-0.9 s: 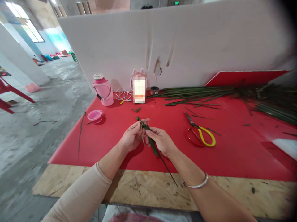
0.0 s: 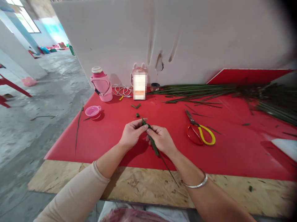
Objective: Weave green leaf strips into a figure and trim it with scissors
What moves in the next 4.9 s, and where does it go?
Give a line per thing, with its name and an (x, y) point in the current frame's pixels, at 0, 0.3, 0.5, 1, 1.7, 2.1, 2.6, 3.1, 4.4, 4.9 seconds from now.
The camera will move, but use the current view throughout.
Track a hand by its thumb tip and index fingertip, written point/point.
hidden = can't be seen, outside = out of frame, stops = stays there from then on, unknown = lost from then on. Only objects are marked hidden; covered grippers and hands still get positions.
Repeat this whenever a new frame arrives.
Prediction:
woven green leaf figure with long strips: (148, 130) (146, 132) (148, 130) (144, 130) (144, 130) (143, 129) (144, 125) (149, 130) (149, 129) (145, 131)
left hand: (149, 126)/(147, 120) (146, 123)/(146, 121) (135, 115)/(144, 120) (143, 120)/(143, 121) (141, 119)/(143, 121) (142, 119)/(144, 118) (138, 116)/(142, 116) (146, 123)/(147, 121) (146, 128)/(148, 118) (145, 121)/(146, 124)
right hand: (146, 129)/(146, 135) (145, 130)/(144, 137) (146, 128)/(145, 135) (152, 125)/(148, 126) (144, 130)/(144, 135) (144, 129)/(144, 138) (146, 130)/(148, 136) (151, 127)/(150, 121) (150, 122)/(149, 123) (148, 127)/(145, 127)

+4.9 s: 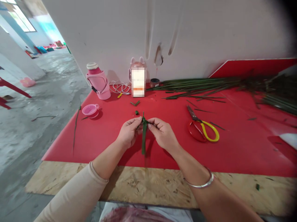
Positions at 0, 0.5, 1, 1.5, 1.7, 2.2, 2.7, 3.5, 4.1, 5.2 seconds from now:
woven green leaf figure with long strips: (144, 129) (148, 130) (151, 131) (150, 131) (145, 130) (148, 130) (150, 130) (156, 127) (145, 126) (146, 129)
left hand: (144, 118)/(145, 122) (147, 122)/(148, 124) (146, 122)/(150, 127) (152, 126)/(151, 126) (147, 123)/(149, 125) (147, 123)/(145, 122) (146, 125)/(145, 125) (138, 117)/(146, 118) (147, 122)/(146, 118) (148, 122)/(150, 118)
right hand: (147, 125)/(144, 125) (150, 126)/(146, 126) (152, 125)/(149, 128) (152, 126)/(151, 130) (149, 128)/(148, 132) (148, 124)/(148, 125) (149, 124)/(150, 126) (153, 122)/(152, 126) (154, 124)/(154, 125) (149, 123)/(148, 124)

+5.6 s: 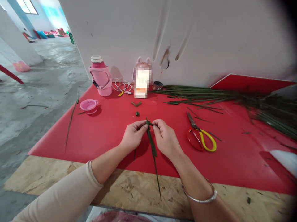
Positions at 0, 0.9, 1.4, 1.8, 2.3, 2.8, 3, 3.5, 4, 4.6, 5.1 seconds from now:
woven green leaf figure with long strips: (149, 131) (146, 133) (145, 132) (151, 134) (152, 133) (151, 134) (150, 135) (148, 136) (137, 126) (140, 128) (141, 128)
left hand: (150, 125)/(152, 122) (149, 125)/(150, 122) (149, 126)/(149, 130) (146, 130)/(151, 126) (148, 129)/(151, 126) (147, 130)/(151, 124) (146, 125)/(149, 120) (149, 123)/(147, 125) (134, 113)/(135, 115) (142, 118)/(141, 119) (142, 117)/(141, 118)
right hand: (155, 126)/(151, 126) (150, 126)/(148, 128) (151, 125)/(150, 124) (153, 123)/(152, 124) (152, 124)/(152, 124) (153, 122)/(151, 122) (152, 125)/(150, 125) (149, 126)/(148, 124) (146, 152)/(144, 139) (140, 136)/(141, 137) (142, 136)/(139, 134)

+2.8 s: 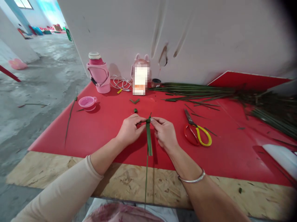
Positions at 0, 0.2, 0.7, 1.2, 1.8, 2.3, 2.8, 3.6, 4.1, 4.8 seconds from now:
woven green leaf figure with long strips: (148, 129) (147, 130) (146, 131) (135, 121) (138, 124) (139, 123) (140, 125) (146, 129) (149, 129) (152, 128)
left hand: (145, 125)/(149, 119) (143, 120)/(146, 115) (146, 118)/(145, 120) (132, 109)/(133, 110) (140, 114)/(139, 115) (140, 112)/(139, 114) (139, 114)/(140, 116) (148, 121)/(148, 120) (146, 124)/(150, 121) (148, 126)/(150, 122)
right hand: (151, 118)/(149, 118) (150, 120)/(148, 121) (147, 122)/(146, 120) (143, 145)/(141, 134) (138, 131)/(139, 132) (140, 130)/(136, 129) (139, 130)/(141, 133) (146, 122)/(146, 124) (150, 121)/(149, 122) (150, 120)/(151, 121)

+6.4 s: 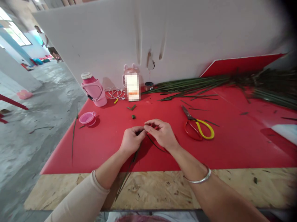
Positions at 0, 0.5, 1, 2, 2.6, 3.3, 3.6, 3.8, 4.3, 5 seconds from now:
short folded green leaf piece: (131, 108) (131, 108) (131, 108) (131, 108) (131, 108) (131, 108) (131, 108) (131, 108) (130, 109) (149, 123)
right hand: (145, 126)/(145, 126) (147, 124)/(149, 129) (150, 129)/(148, 129) (151, 129)/(149, 129) (149, 128)/(149, 127) (150, 129)/(150, 129) (150, 130)/(151, 131) (148, 125)/(146, 122) (129, 109)/(131, 109) (152, 120)/(152, 118)

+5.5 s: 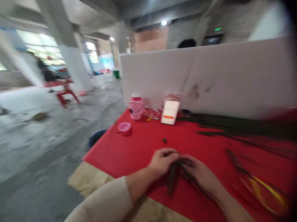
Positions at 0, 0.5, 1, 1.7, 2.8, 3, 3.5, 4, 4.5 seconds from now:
woven green leaf figure with long strips: (175, 167) (168, 158) (171, 160) (173, 160) (175, 161) (176, 161) (175, 161) (176, 162) (181, 172)
short folded green leaf piece: (185, 162) (181, 155) (182, 154) (183, 153) (182, 155) (183, 155) (183, 154) (185, 150) (186, 151)
left hand: (177, 155)/(175, 155) (173, 150)/(170, 149) (175, 153)/(173, 152) (177, 153)/(174, 151) (178, 156)/(176, 152) (179, 158)/(178, 153) (178, 156)/(177, 150) (179, 156)/(179, 158) (185, 164)/(186, 168)
right hand: (176, 164)/(174, 160) (186, 159)/(186, 157) (186, 156)/(187, 156) (187, 154)/(186, 154) (187, 154)/(185, 155) (189, 154)/(188, 156) (189, 153)/(189, 156) (197, 150)/(194, 150) (190, 150)/(184, 145)

